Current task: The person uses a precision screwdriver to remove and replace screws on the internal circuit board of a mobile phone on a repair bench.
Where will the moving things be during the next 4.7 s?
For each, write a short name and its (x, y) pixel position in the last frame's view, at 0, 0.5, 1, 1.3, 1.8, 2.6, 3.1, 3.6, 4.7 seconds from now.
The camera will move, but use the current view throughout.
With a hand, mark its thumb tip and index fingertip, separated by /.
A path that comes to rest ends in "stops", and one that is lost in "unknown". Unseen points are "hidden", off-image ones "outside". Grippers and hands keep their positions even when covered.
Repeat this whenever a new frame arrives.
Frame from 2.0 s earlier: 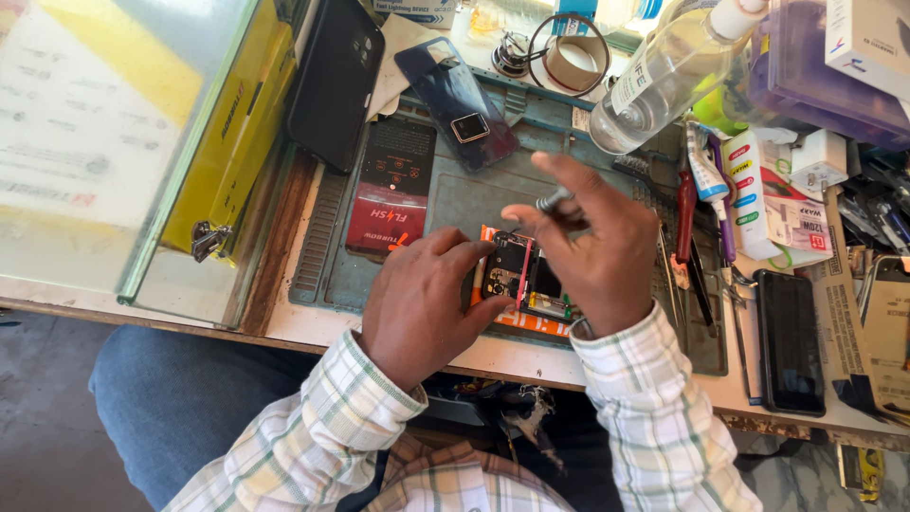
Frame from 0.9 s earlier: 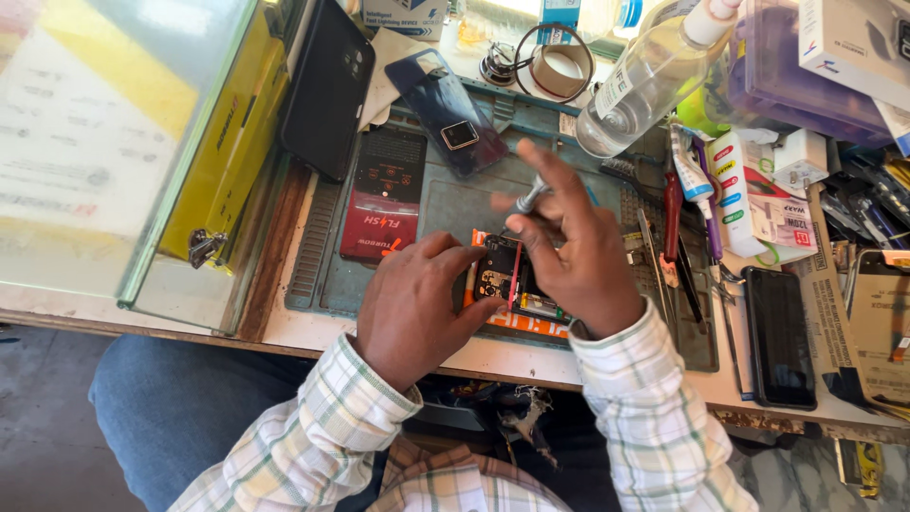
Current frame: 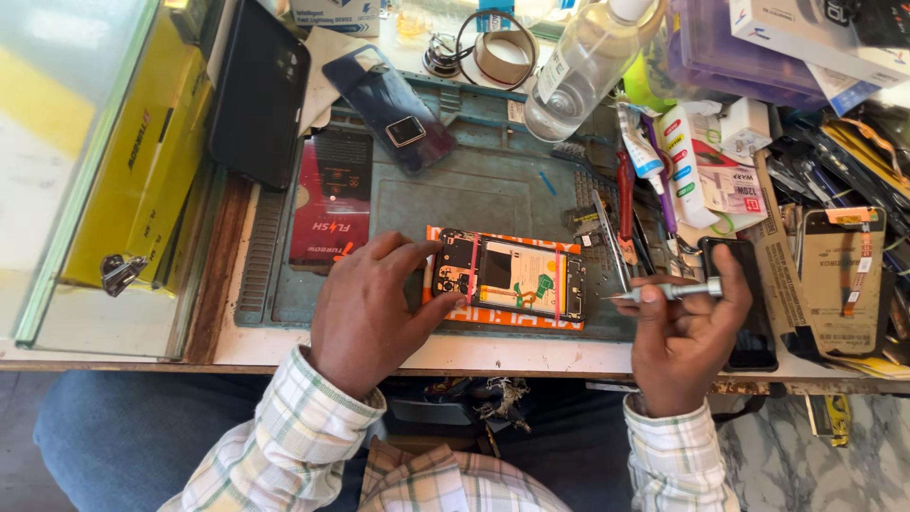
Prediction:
silver precision screwdriver: (671, 292) (677, 287) (551, 286) (542, 290) (539, 289) (528, 295) (544, 245) (479, 260) (450, 265)
left hand: (455, 297)/(434, 247) (455, 298)/(431, 244) (450, 302)/(462, 271) (454, 310)/(462, 294) (454, 315)/(457, 302) (449, 315)/(455, 302) (455, 317)/(435, 228) (451, 314)/(434, 241) (450, 311)/(431, 244)
right hand: (648, 287)/(721, 248) (653, 280)/(726, 249) (532, 294)/(591, 240) (525, 297)/(581, 242) (521, 296)/(575, 244) (510, 308)/(566, 254) (522, 251)/(592, 196) (456, 280)/(489, 209) (437, 284)/(451, 210)

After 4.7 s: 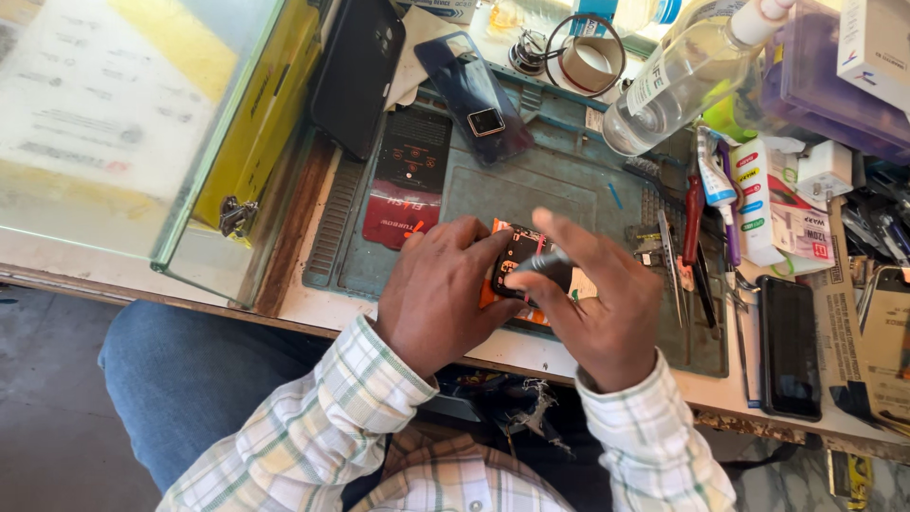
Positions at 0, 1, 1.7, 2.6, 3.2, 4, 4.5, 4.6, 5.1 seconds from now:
silver precision screwdriver: (537, 265) (541, 270) (540, 276) (777, 320) (754, 315) (694, 295) (608, 299) stops
left hand: (517, 310)/(510, 240) (516, 306)/(517, 239) (511, 307)/(518, 231) (509, 285)/(524, 199) (512, 280)/(530, 208) (517, 271)/(520, 256) (527, 303)/(521, 280) (521, 302)/(520, 281) (516, 296)/(517, 285)
right hand: (518, 281)/(551, 210) (525, 292)/(553, 223) (509, 301)/(556, 228) (751, 311)/(856, 305) (719, 306)/(806, 279) (664, 296)/(765, 259) (584, 307)/(671, 263) (582, 309)/(667, 262) (577, 310)/(660, 263)

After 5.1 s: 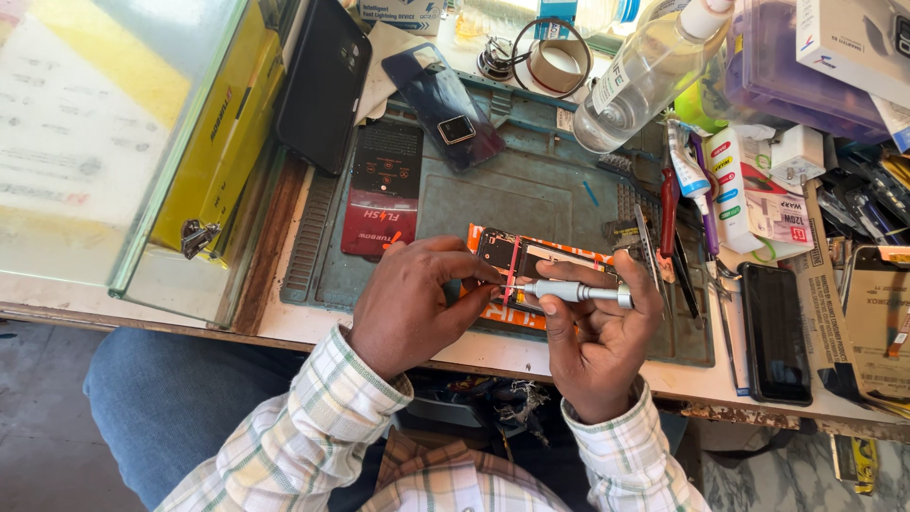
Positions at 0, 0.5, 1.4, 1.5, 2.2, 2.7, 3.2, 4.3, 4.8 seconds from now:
silver precision screwdriver: (570, 290) (568, 290) (568, 266) (567, 264) (553, 242) (560, 246) (556, 243) (723, 258) (726, 283)
left hand: (488, 293)/(489, 282) (491, 297)/(491, 281) (494, 304)/(484, 241) stops
right hand: (549, 302)/(623, 251) (542, 299)/(613, 250) (546, 274)/(601, 220) (544, 271)/(595, 215) (520, 263)/(549, 191) (531, 264)/(554, 200) (533, 267)/(555, 201) (705, 257)/(808, 232) (703, 279)/(773, 246)

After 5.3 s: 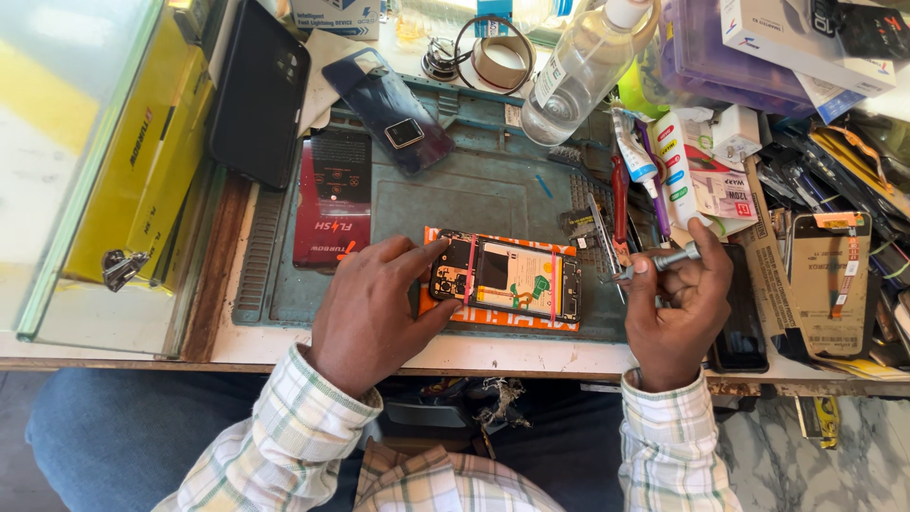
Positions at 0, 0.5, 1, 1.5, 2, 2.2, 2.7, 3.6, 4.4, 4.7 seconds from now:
silver precision screwdriver: (664, 262) (636, 269) (531, 272) (525, 277) (539, 265) (536, 211) (520, 208) (505, 199) (501, 206) (498, 203)
left hand: (452, 305)/(437, 240) (453, 305)/(443, 239) (453, 308)/(458, 282) (452, 305)/(453, 291) (454, 305)/(452, 257) (455, 307)/(437, 228) (452, 311)/(431, 236) (451, 310)/(429, 241) (451, 313)/(431, 240) (451, 306)/(400, 192)
right hand: (639, 259)/(696, 220) (623, 267)/(689, 227) (507, 287)/(562, 225) (504, 289)/(557, 240) (521, 272)/(574, 222) (518, 223)/(560, 161) (500, 221)/(529, 158) (488, 224)/(503, 155) (488, 226)/(505, 161) (483, 226)/(502, 153)

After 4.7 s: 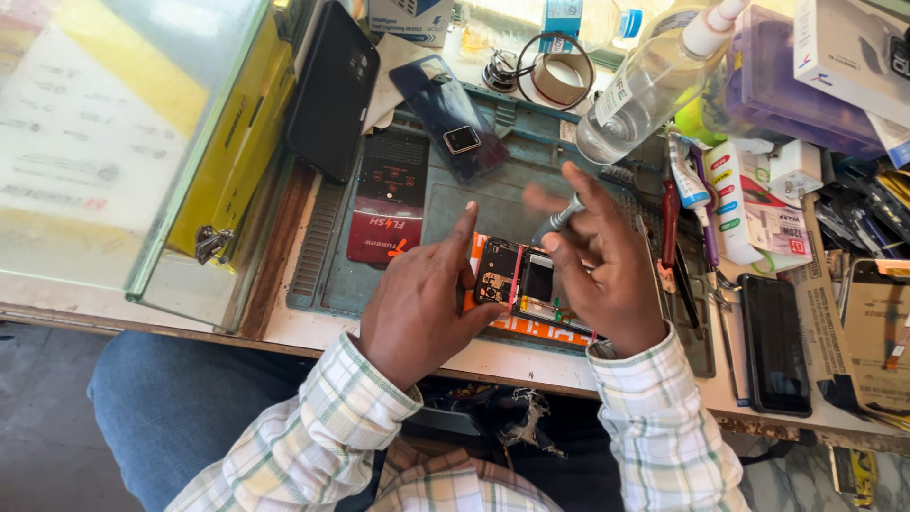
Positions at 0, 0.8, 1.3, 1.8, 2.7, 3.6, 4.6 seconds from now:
silver precision screwdriver: (560, 218) (561, 224) (646, 223) (734, 291) (719, 285) (738, 293) (593, 300)
left hand: (500, 314)/(465, 198) (503, 314)/(476, 210) (501, 316)/(487, 221) (504, 319)/(489, 245) (502, 319)/(491, 247) (503, 321)/(494, 244) (511, 331)/(518, 311)
right hand: (542, 239)/(570, 170) (541, 244)/(569, 173) (609, 227)/(680, 171) (711, 283)/(819, 273) (699, 277)/(764, 253) (717, 283)/(793, 267) (564, 310)/(642, 255)

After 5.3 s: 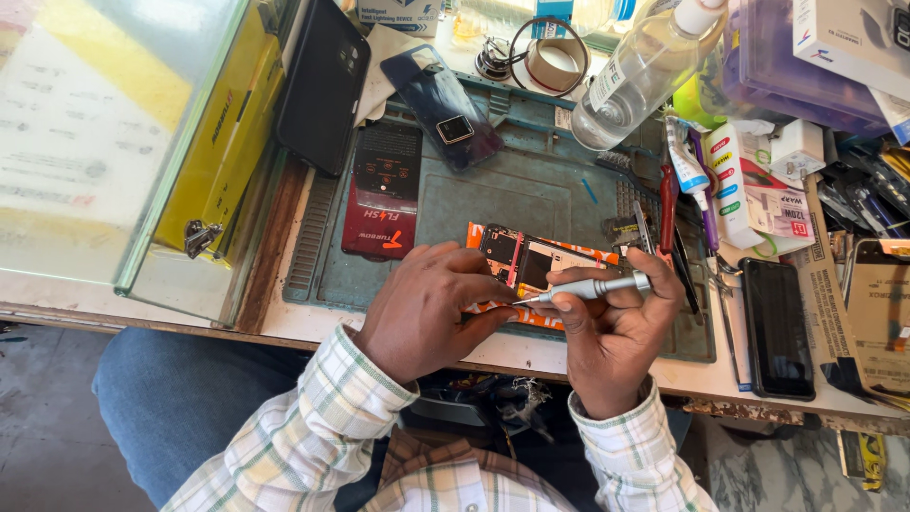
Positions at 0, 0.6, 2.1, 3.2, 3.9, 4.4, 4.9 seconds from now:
silver precision screwdriver: (587, 289) (589, 293) (584, 294) (582, 292) (558, 274) (540, 270) (538, 268)
left hand: (509, 319)/(509, 300) (510, 319)/(507, 300) (503, 311)/(506, 297) (505, 297)/(510, 282) (469, 272)/(472, 261) stops
right hand: (560, 299)/(631, 250) (559, 301)/(631, 254) (558, 303)/(624, 256) (554, 300)/(622, 257) (532, 285)/(593, 226) (516, 283)/(567, 224) (513, 281)/(560, 223)

